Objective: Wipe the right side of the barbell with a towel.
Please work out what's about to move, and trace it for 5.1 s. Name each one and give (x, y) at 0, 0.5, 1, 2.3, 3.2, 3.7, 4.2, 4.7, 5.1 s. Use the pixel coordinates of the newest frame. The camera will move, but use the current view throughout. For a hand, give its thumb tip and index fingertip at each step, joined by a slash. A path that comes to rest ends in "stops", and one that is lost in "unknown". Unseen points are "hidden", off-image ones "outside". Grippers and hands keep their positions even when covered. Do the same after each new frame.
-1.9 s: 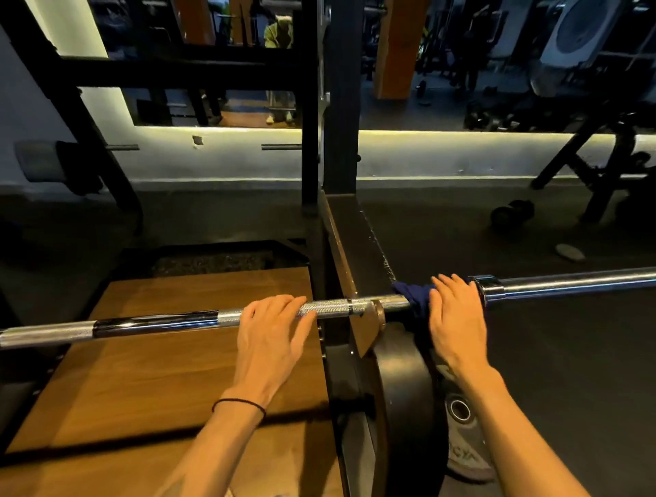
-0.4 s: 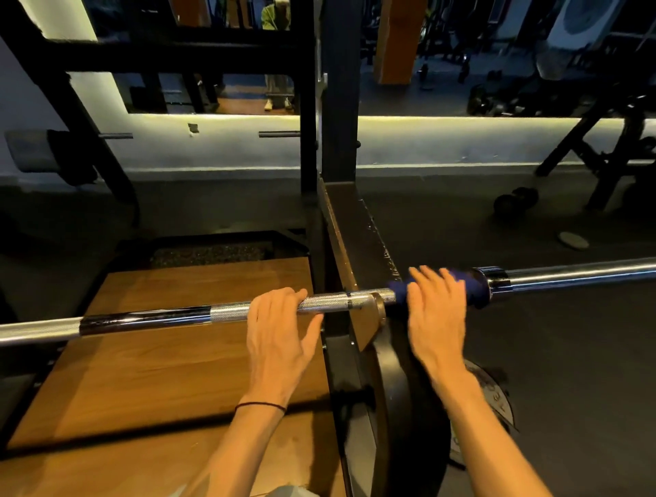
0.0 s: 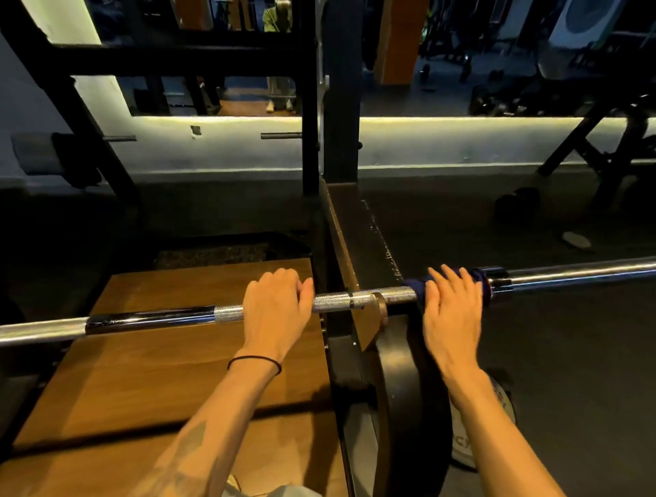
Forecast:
blue towel: (449, 289) (458, 294) (436, 296) (434, 288) (425, 293) (414, 296) (401, 296) (413, 282) (269, 311)
left hand: (312, 276)/(301, 297) (327, 298)/(305, 302) (322, 317)/(309, 295) (214, 284)/(199, 321) (213, 287)/(199, 312) (204, 297)/(205, 284) (209, 305)/(204, 313) (210, 325)/(199, 309) (197, 335)/(193, 308)
right hand: (433, 282)/(431, 275) (430, 286)/(429, 276) (393, 296)/(391, 277) (439, 283)/(436, 280) (404, 287)/(400, 284) (376, 299)/(377, 290) (383, 303)/(378, 279) (429, 234)/(428, 272) (212, 316)/(213, 302)

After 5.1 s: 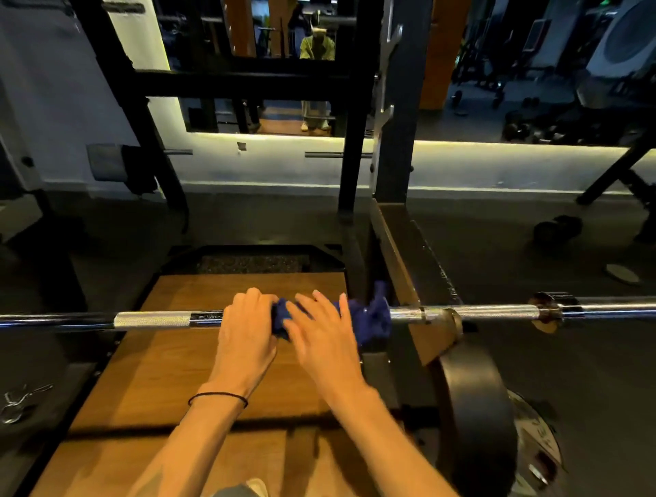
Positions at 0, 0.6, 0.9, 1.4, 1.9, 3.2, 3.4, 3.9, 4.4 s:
blue towel: (343, 318) (330, 321) (388, 315) (377, 317) (341, 321) (375, 322) (400, 329) stops
left hand: (272, 335)/(272, 309) (277, 328)/(275, 314) (283, 329)/(272, 309) (275, 315)/(266, 319) (287, 323)/(280, 303) (278, 296)/(270, 299) (279, 295)/(270, 301) (284, 314)/(271, 314) (285, 320)/(267, 311)
right hand: (295, 317)/(292, 305) (293, 317)/(296, 296) (375, 313)/(375, 302) (360, 308)/(358, 310) (328, 310)/(335, 301) (363, 307)/(364, 306) (346, 302)/(350, 297) (364, 304)/(364, 297) (368, 301)/(374, 295)

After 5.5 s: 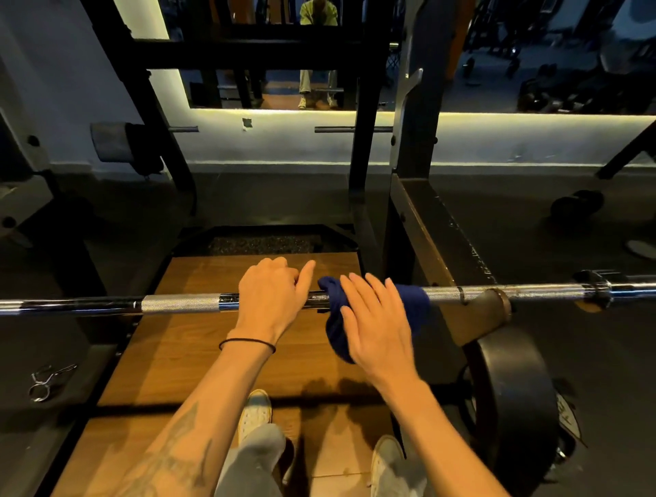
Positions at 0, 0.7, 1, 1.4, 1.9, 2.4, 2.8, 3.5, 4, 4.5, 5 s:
blue towel: (373, 313) (406, 312) (357, 307) (383, 304) (359, 311) (365, 314) (408, 308) (358, 306) (367, 308) (359, 309) (386, 309)
left hand: (310, 260)/(293, 291) (316, 277)/(296, 300) (297, 315)/(295, 291) (299, 294)/(294, 300) (304, 271)/(295, 288) (313, 276)/(295, 297) (304, 298)/(300, 290) (302, 288)/(294, 284) (300, 278)/(294, 300) (295, 314)/(290, 287) (290, 333)/(288, 291)
right hand: (346, 306)/(346, 280) (403, 287)/(403, 280) (335, 305)/(337, 280) (348, 297)/(350, 279) (331, 302)/(334, 277) (330, 297)/(332, 281) (354, 288)/(357, 277) (345, 302)/(345, 281) (327, 300)/(329, 278) (346, 302)/(345, 281) (378, 286)/(378, 277)

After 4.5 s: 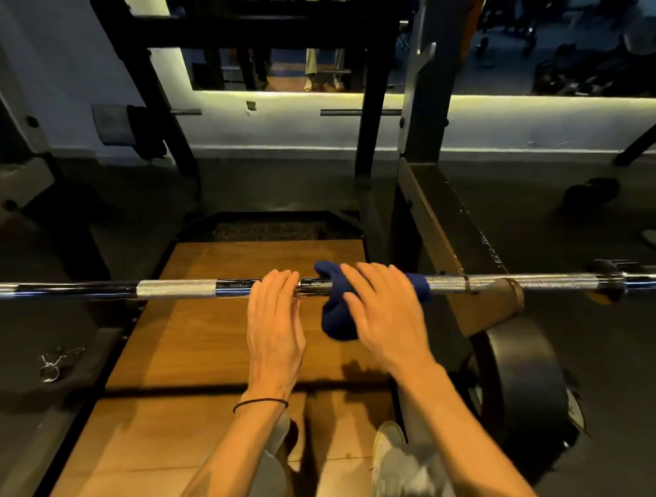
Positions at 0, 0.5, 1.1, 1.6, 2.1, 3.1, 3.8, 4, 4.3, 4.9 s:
blue towel: (364, 297) (392, 298) (384, 298) (372, 301) (359, 297) (353, 291) (341, 300) (289, 293) (337, 303) (306, 300)
left hand: (298, 301)/(293, 274) (292, 321)/(290, 278) (300, 253)/(291, 269) (319, 262)/(300, 292) (304, 286)/(303, 279) (293, 266)/(296, 261) (239, 271)/(237, 271) (242, 287)/(237, 299) (236, 288)/(242, 278) (181, 276)/(190, 242)
right hand: (351, 290)/(350, 269) (384, 274)/(384, 264) (385, 273)/(385, 274) (362, 284)/(366, 264) (346, 285)/(349, 268) (331, 279)/(332, 281) (311, 280)/(315, 289) (243, 282)/(251, 288) (331, 280)/(334, 288) (300, 271)/(308, 280)

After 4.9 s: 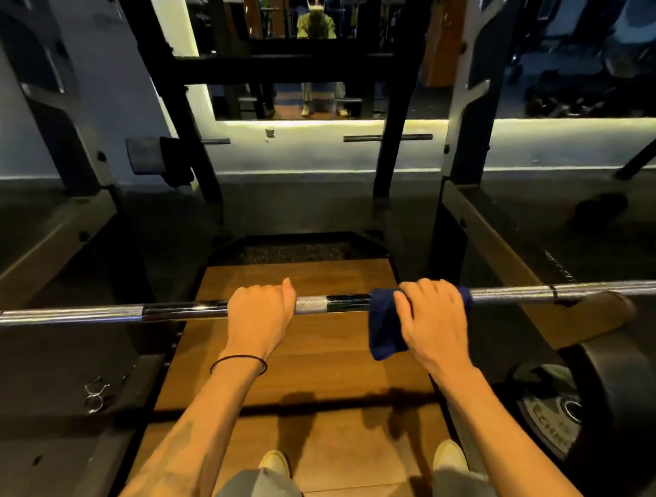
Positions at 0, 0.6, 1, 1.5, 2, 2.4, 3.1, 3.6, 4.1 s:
blue towel: (408, 318) (404, 321) (363, 324) (385, 321) (350, 317) (359, 316) (371, 325) (443, 315) (400, 321)
left hand: (281, 300)/(288, 267) (287, 296)/(286, 310) (298, 298)/(291, 303) (300, 298)/(290, 303) (301, 312)/(296, 302) (303, 310)/(299, 308) (296, 299)/(291, 297) (297, 285)/(288, 313) (280, 286)/(259, 312)
right hand: (401, 291)/(405, 299) (394, 295)/(397, 309) (344, 310)/(349, 316) (376, 299)/(384, 306) (333, 309)/(339, 313) (326, 311)/(333, 315) (344, 307)/(347, 309) (423, 297)/(421, 305) (388, 297)/(392, 307)

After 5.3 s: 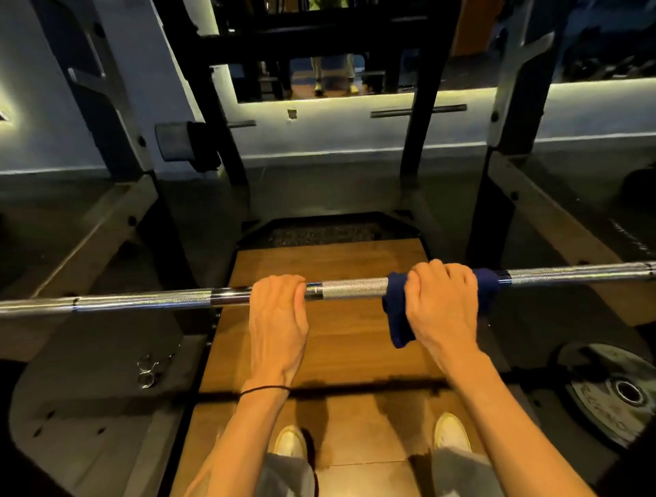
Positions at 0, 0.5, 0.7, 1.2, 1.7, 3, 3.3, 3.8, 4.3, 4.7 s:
blue towel: (433, 299) (355, 305) (397, 301) (353, 301) (406, 296) (370, 302) (389, 305) (345, 306) (325, 301) (408, 294)
left hand: (299, 283)/(304, 283) (286, 324)/(290, 288) (292, 305)/(295, 282) (294, 273)/(294, 265) (291, 272)/(285, 284) (287, 266)/(282, 271) (283, 273)/(284, 248) (278, 274)/(278, 293) (282, 274)/(280, 285) (286, 277)/(288, 257)
right hand: (419, 273)/(422, 289) (346, 290)/(353, 278) (389, 278)/(393, 287) (322, 289)/(325, 285) (382, 278)/(380, 282) (318, 291)/(326, 292) (380, 269)/(386, 288) (340, 285)/(347, 282) (303, 290)/(312, 292) (389, 280)/(401, 264)

